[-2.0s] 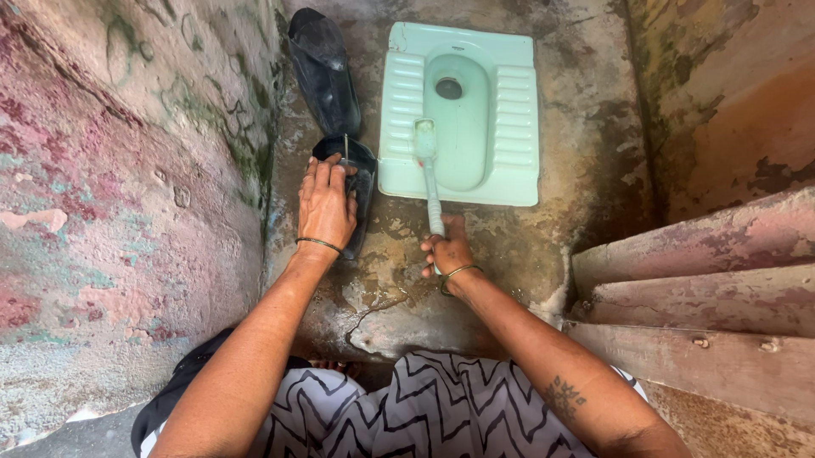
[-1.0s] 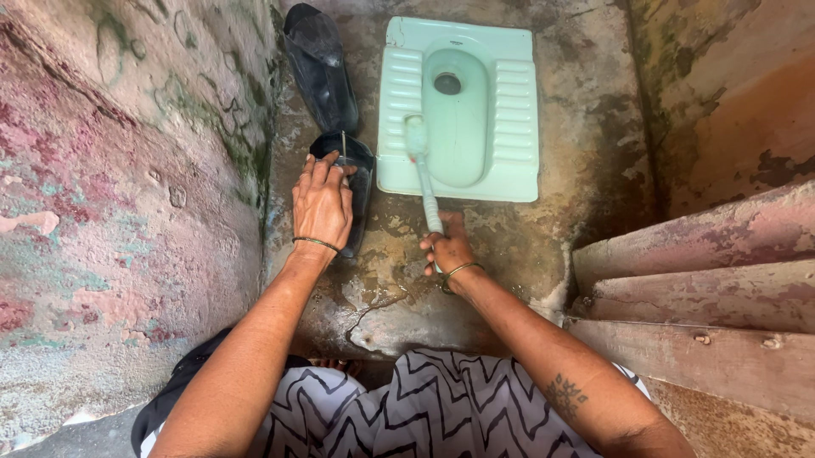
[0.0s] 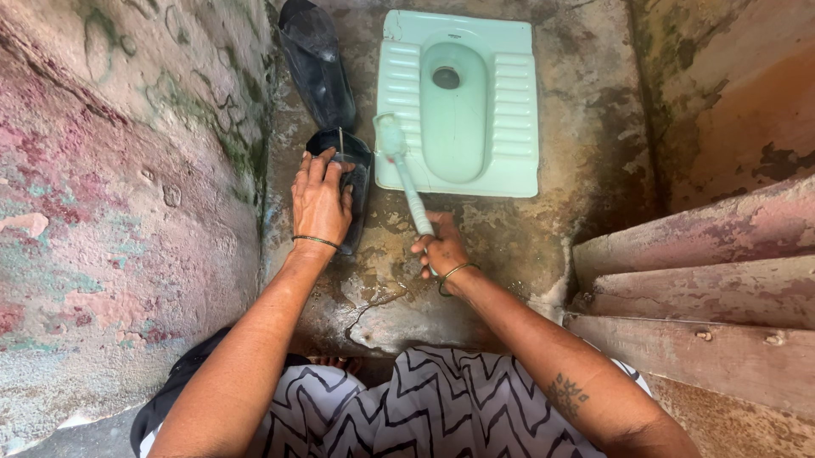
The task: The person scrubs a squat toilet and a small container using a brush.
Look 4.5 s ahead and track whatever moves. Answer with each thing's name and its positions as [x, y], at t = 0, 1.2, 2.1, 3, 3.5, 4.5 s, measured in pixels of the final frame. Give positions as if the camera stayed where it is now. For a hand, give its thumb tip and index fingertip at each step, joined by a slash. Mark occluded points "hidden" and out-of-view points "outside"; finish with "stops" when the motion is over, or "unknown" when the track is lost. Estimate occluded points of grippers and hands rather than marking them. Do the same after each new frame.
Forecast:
pale green toilet brush: [407, 182] [411, 180] [424, 179] [398, 182] [409, 181] [417, 178]

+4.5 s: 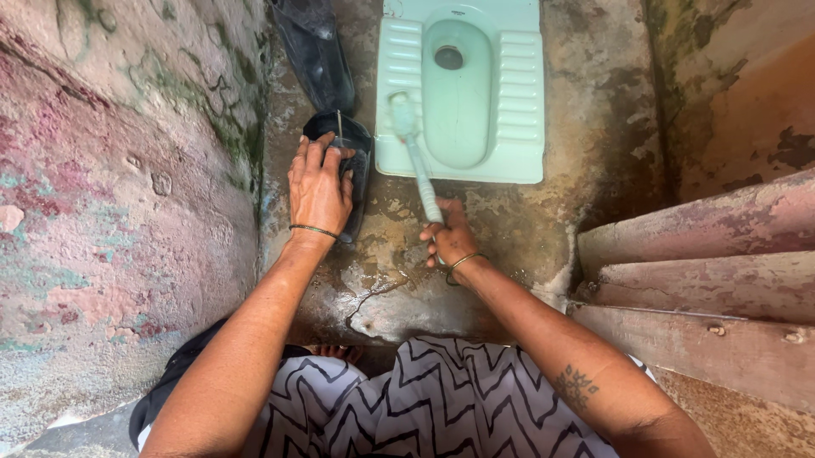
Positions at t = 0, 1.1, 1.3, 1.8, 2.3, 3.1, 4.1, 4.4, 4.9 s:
pale green toilet brush: [419, 167] [408, 166] [420, 164] [406, 176] [418, 191] [540, 204] [550, 183] [541, 180] [551, 178]
right hand: [432, 227]/[435, 205] [425, 228]/[429, 206] [432, 226]/[438, 205] [420, 230]/[426, 216] [433, 248]/[437, 232] [531, 258]/[545, 245] [539, 239]/[551, 224] [539, 235]/[547, 222] [545, 237]/[554, 221]

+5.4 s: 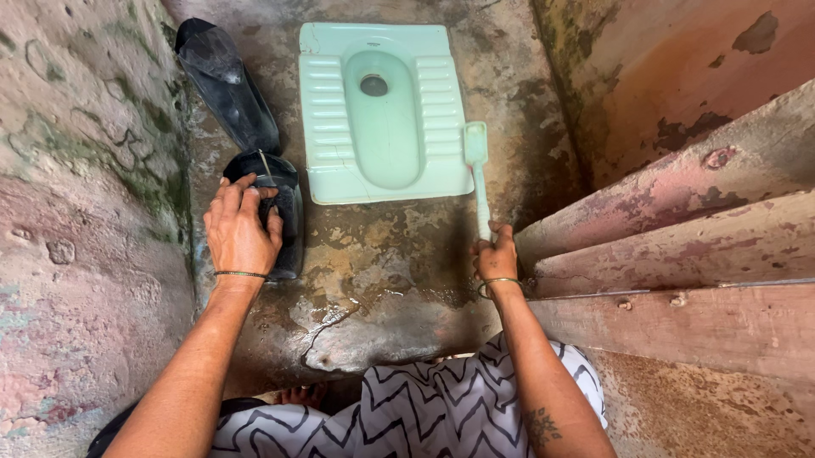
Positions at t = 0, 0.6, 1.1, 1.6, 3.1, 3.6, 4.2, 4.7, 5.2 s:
pale green toilet brush: [480, 184] [464, 188] [459, 187] [452, 186] [447, 185] [423, 191] [318, 209] [352, 213] [344, 204]
left hand: [272, 215]/[270, 193] [273, 216]/[271, 194] [274, 216]/[272, 195] [273, 215]/[272, 195] [273, 215]/[271, 195] [273, 216]/[271, 198] [344, 251]/[335, 245] [373, 268]/[374, 254] [376, 268]/[365, 243]
right hand: [483, 241]/[491, 223] [474, 246]/[480, 229] [467, 246]/[474, 229] [465, 246]/[470, 230] [460, 244]/[466, 227] [441, 249]/[444, 230] [358, 286]/[359, 264] [374, 262]/[377, 253] [371, 255]/[374, 239]

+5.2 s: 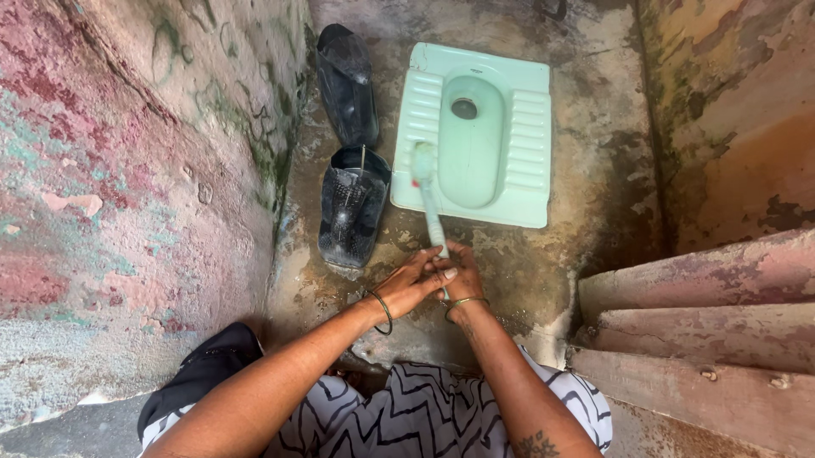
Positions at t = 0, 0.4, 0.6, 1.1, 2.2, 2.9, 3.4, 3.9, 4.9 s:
pale green toilet brush: [429, 206] [432, 199] [447, 197] [442, 206] [544, 233] [515, 229] [548, 225] [531, 221] [542, 207]
left hand: [452, 273]/[440, 247] [453, 277]/[433, 243] [455, 279]/[434, 244] [445, 268]/[423, 245] [432, 263]/[408, 239] [430, 255]/[408, 231] [428, 250]/[408, 226] [425, 256]/[408, 222] [373, 203]/[373, 179]
right hand: [440, 260]/[444, 246] [437, 254]/[445, 238] [441, 253]/[452, 237] [447, 259]/[451, 246] [531, 282]/[544, 271] [519, 286]/[524, 273] [543, 282]/[551, 265] [541, 279]/[541, 263] [553, 260]/[555, 250]

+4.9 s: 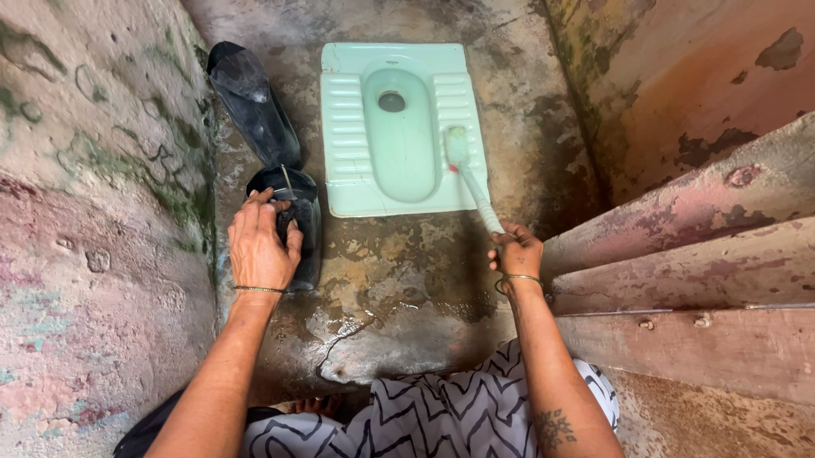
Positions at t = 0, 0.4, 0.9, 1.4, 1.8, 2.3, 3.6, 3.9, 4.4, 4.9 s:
pale green toilet brush: [474, 186] [467, 183] [484, 179] [487, 175] [482, 177] [483, 165] [483, 162] [466, 161] [475, 149] [479, 149]
right hand: [497, 235]/[497, 224] [497, 232]/[496, 219] [503, 231]/[504, 218] [503, 230]/[505, 217] [499, 232]/[501, 218] [506, 216]/[505, 203] [505, 213]/[506, 199] [495, 213]/[495, 198] [501, 199]/[501, 185] [498, 200]/[500, 186]

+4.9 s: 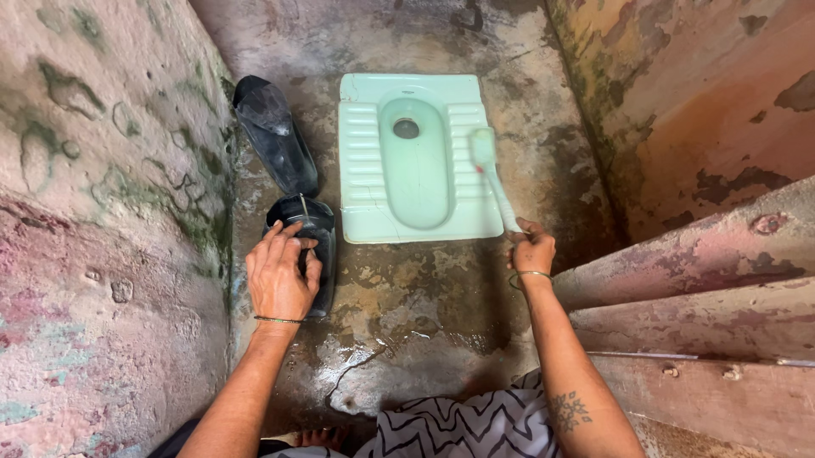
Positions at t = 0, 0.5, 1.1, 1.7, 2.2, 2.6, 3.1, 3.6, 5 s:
pale green toilet brush: [495, 183] [497, 185] [497, 186] [508, 183] [496, 173] [495, 174] [493, 173] [503, 169] [510, 155]
right hand: [514, 235]/[516, 221] [514, 236]/[517, 223] [516, 240]/[515, 225] [521, 233]/[525, 220] [512, 221]/[518, 208] [510, 224]/[514, 209] [506, 225]/[513, 210] [520, 224]/[522, 209] [518, 196]/[521, 187]

